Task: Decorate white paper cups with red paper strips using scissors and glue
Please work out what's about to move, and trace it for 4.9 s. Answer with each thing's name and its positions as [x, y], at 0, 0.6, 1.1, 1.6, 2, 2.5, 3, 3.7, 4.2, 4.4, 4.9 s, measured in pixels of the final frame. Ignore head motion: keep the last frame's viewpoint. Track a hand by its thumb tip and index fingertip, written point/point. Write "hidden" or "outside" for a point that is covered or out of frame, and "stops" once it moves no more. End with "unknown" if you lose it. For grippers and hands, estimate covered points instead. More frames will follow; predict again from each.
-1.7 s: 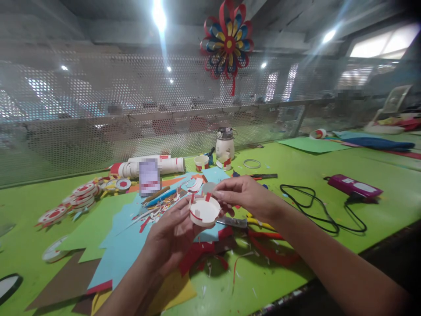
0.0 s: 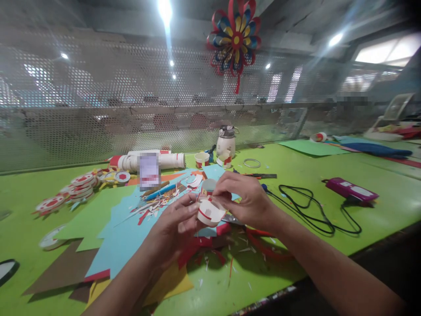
shallow white paper cup base with red trim: [210, 212] [210, 215] [210, 214] [210, 214] [209, 212] [208, 209] [215, 212] [209, 201] [201, 196] [202, 196] [205, 200]
left hand: [202, 205]/[205, 198] [203, 208]/[206, 201] [200, 208]/[205, 200] [201, 210]/[204, 200] [200, 207]/[205, 197] [206, 217]/[207, 192] [219, 229]/[216, 192] [215, 215]/[207, 190] [210, 209]/[199, 187] [208, 210]/[197, 186] [208, 206]/[206, 190]
right hand: [215, 198]/[215, 201] [220, 203]/[218, 214] [217, 202]/[215, 206] [214, 195]/[218, 201] [213, 195]/[216, 201] [222, 194]/[217, 194] [226, 194]/[218, 193] [223, 189]/[222, 194] [205, 208]/[205, 205] [207, 209]/[208, 210] [215, 219]/[212, 221]

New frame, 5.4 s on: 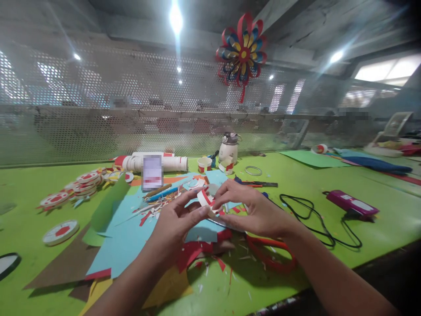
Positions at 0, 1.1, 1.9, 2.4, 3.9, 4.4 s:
shallow white paper cup base with red trim: [207, 203] [213, 224] [213, 227] [210, 229] [201, 216] [204, 220]
left hand: [211, 207]/[209, 189] [208, 211]/[220, 212] [209, 213]/[219, 217] [206, 213]/[215, 215] [197, 198]/[208, 205] [201, 202]/[211, 213]
right hand: [223, 217]/[214, 213] [218, 213]/[214, 207] [215, 209]/[217, 209] [212, 212]/[208, 214] [215, 197]/[212, 197] [207, 211]/[208, 213]

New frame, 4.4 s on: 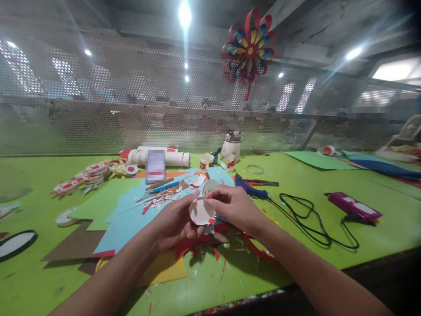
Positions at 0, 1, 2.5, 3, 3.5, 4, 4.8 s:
shallow white paper cup base with red trim: [202, 212] [203, 205] [203, 200] [205, 197] [211, 194] [213, 195] [208, 200]
left hand: [200, 194]/[209, 205] [201, 191]/[198, 196] [189, 186]/[196, 188] [201, 200]/[205, 189] [205, 201]/[206, 178] [206, 204]/[208, 180] [204, 198]/[211, 195]
right hand: [205, 203]/[206, 205] [207, 199]/[212, 200] [210, 191]/[210, 196] [211, 190]/[209, 192] [219, 185]/[217, 189] [221, 185]/[217, 188] [214, 188]/[208, 191]

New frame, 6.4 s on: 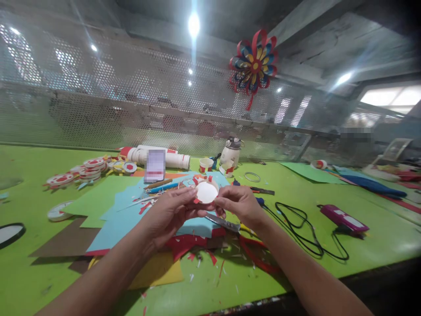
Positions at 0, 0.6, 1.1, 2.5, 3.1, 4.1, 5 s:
shallow white paper cup base with red trim: [207, 193] [207, 198] [210, 194] [209, 200] [211, 201] [216, 208] [190, 183]
left hand: [200, 192]/[208, 189] [204, 193]/[210, 192] [202, 195]/[206, 179] [201, 191]/[215, 195] [208, 197]/[210, 197] [210, 201]/[219, 200] [182, 181]/[186, 181]
right hand: [216, 200]/[217, 207] [218, 188]/[216, 201] [221, 190]/[215, 198] [220, 205]/[215, 208] [218, 202]/[217, 206] [223, 202]/[225, 203] [268, 248]/[250, 234]

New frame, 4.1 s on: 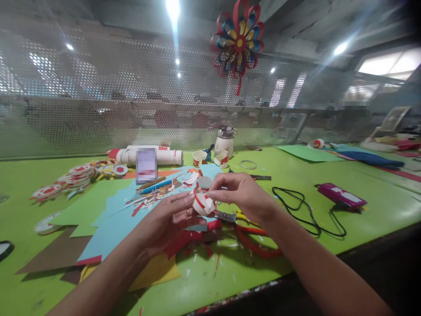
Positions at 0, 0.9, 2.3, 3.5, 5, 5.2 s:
shallow white paper cup base with red trim: [203, 203] [176, 180] [182, 185] stops
left hand: [196, 197]/[206, 194] [167, 179]/[171, 178] [175, 179]/[183, 179] [176, 181]/[184, 179] [175, 182]/[182, 181] [175, 182]/[181, 181]
right hand: [208, 196]/[213, 197] [264, 234]/[246, 222] [233, 228]/[230, 203] [237, 233]/[232, 207] [238, 235]/[233, 213] [238, 234]/[232, 215]

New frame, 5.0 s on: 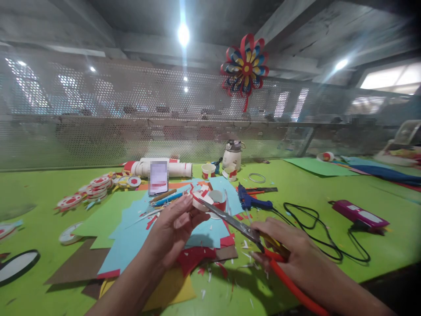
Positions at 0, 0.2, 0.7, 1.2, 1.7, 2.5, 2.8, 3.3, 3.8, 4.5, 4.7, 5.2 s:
right hand: [254, 254]/[248, 230] [254, 253]/[247, 232] [258, 254]/[249, 235] [271, 256]/[254, 231] [280, 253]/[256, 231] [283, 252]/[257, 228] [284, 253]/[256, 228] [288, 257]/[257, 230] [282, 254]/[256, 230] [286, 256]/[257, 231] [282, 255]/[258, 230] [287, 255]/[258, 231]

